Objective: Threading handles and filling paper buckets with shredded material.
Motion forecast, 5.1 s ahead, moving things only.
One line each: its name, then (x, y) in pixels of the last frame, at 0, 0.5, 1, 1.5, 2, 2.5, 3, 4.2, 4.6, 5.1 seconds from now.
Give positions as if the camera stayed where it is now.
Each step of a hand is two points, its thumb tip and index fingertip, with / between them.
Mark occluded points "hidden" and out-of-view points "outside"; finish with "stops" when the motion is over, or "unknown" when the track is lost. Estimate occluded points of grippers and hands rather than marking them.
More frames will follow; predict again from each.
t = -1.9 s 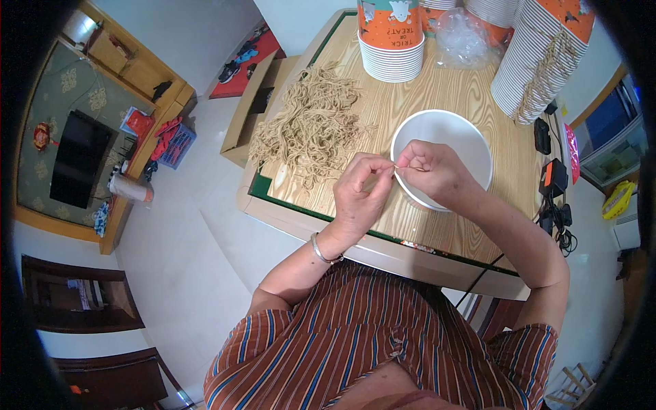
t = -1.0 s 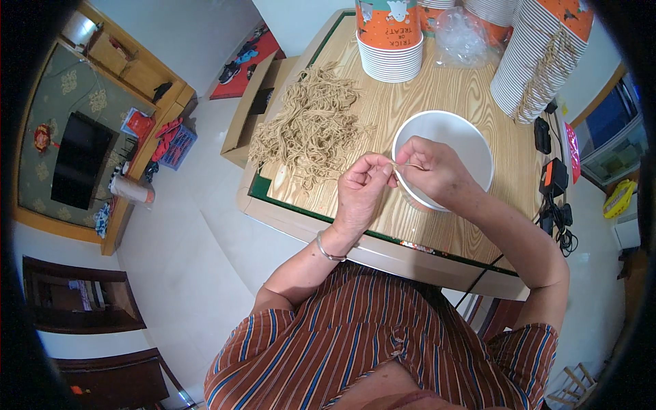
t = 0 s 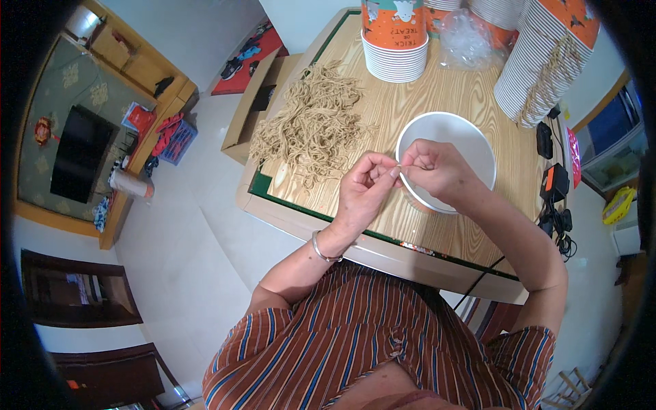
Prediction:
left hand: (395, 171)/(395, 164) (394, 168)/(395, 165) (391, 166)/(397, 167) (392, 163)/(398, 163) (396, 164)/(402, 165) (402, 169)/(405, 168) stops

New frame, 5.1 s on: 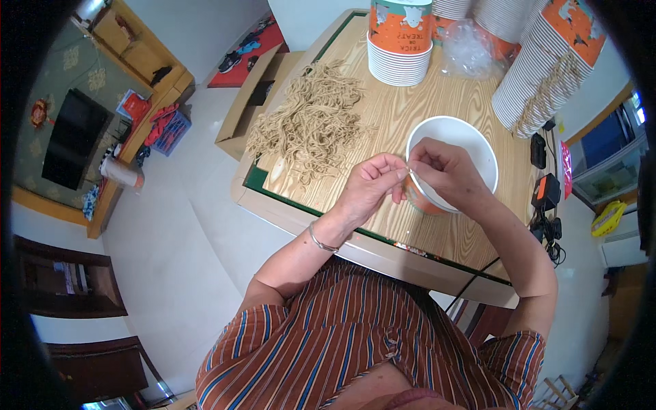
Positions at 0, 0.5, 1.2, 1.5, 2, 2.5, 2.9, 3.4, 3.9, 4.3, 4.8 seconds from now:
piece of jute twine: (411, 171) (411, 171) (411, 172) (412, 178) (415, 178) (417, 176) (411, 177) (421, 176) (425, 174) (426, 178) (427, 180)
left hand: (401, 171)/(405, 170) (405, 177)/(405, 170) (405, 179)/(404, 176) (407, 182)/(405, 180) (406, 184)/(404, 184) (404, 185)/(404, 176) (408, 179)/(413, 170) (409, 181)/(411, 179) (404, 191)/(412, 181) (410, 181)/(417, 175) (411, 189)/(419, 184)
right hand: (414, 167)/(416, 168) (412, 168)/(414, 168) (412, 168)/(415, 168) (413, 172)/(418, 172) (415, 169)/(419, 168) (418, 170)/(420, 166) (413, 174)/(416, 171) (422, 163)/(420, 152) (429, 154)/(426, 146) (425, 167)/(423, 156) (429, 170)/(426, 161)

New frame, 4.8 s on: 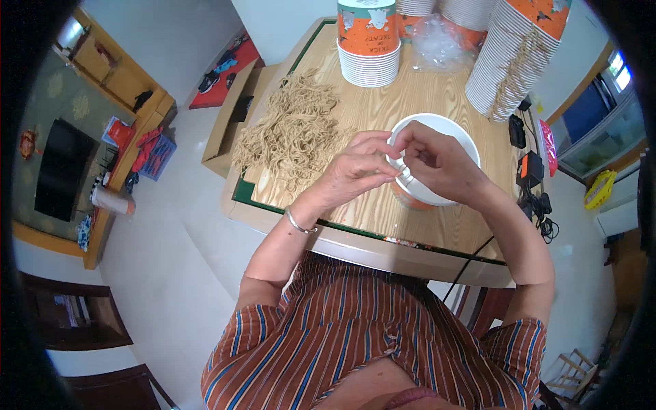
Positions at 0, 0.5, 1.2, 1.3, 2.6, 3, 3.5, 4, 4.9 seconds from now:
orange paper bucket with white interior: (434, 161) (415, 148) (422, 169) (423, 170) (441, 186) (437, 186) (432, 181) stops
piece of jute twine: (405, 171) (427, 165) (401, 197) (402, 198) (425, 210) (424, 193) (423, 180) (432, 173) (425, 170)
left hand: (391, 183)/(398, 176) (411, 197)/(413, 191) (438, 233)/(448, 217) (439, 235)/(449, 218) (460, 246)/(460, 235) (459, 246)/(463, 232) (411, 164)/(409, 144) (395, 147)/(399, 143) (398, 152)/(402, 144)
right hand: (405, 162)/(401, 153) (442, 152)/(439, 145) (434, 207)/(425, 199) (433, 209)/(424, 202) (428, 201)/(430, 198) (434, 185)/(434, 180) (438, 156)/(439, 156) (441, 144)/(445, 143) (406, 150)/(404, 129)

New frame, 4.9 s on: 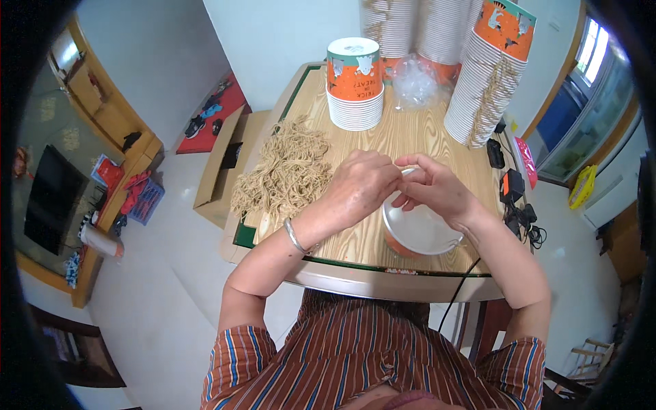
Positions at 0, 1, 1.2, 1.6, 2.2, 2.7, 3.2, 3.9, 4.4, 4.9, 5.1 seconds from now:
piece of jute twine: (418, 200) (418, 220) (424, 219) (423, 224) (419, 219) (415, 217) (411, 212) (408, 213) (395, 204) (402, 191) (406, 186)
left hand: (393, 187)/(397, 180) (386, 180)/(388, 172) (389, 193)/(390, 180) (390, 208)/(388, 190) (379, 205)/(380, 195) (384, 204)/(387, 196) (383, 204)/(387, 198) (383, 204)/(385, 201) (369, 190)/(372, 192) (395, 176)/(400, 177) (405, 179)/(407, 180)
right hand: (401, 184)/(396, 166) (412, 184)/(412, 186) (413, 183)/(414, 186) (411, 198)/(414, 203) (406, 206)/(410, 209) (406, 206)/(410, 209) (405, 207)/(407, 209) (399, 206)/(401, 209) (403, 213)/(404, 218) (410, 205)/(410, 201) (411, 207)/(408, 194)

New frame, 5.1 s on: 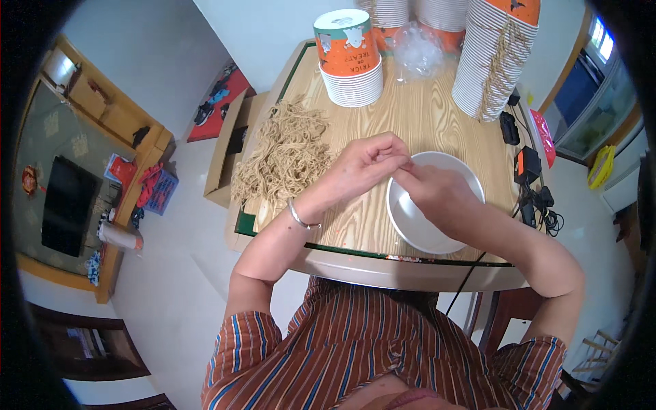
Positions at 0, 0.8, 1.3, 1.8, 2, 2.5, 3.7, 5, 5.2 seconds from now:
piece of jute twine: (405, 169) (424, 209) (426, 213) (425, 211) (424, 211) (415, 193) (407, 201) (402, 188) (402, 187)
left hand: (403, 161)/(407, 163) (399, 168)/(403, 163) (403, 202)/(411, 196) (408, 200)/(410, 192) (408, 200)/(407, 193) (393, 216)/(393, 212) (396, 209)/(398, 203) (394, 186)/(397, 184) (395, 185)/(398, 183)
right hand: (411, 192)/(408, 178) (409, 182)/(413, 191) (411, 183)/(417, 191) (409, 183)/(412, 189) (411, 185)/(413, 189) (407, 184)/(419, 193) (412, 199)/(404, 192) stops

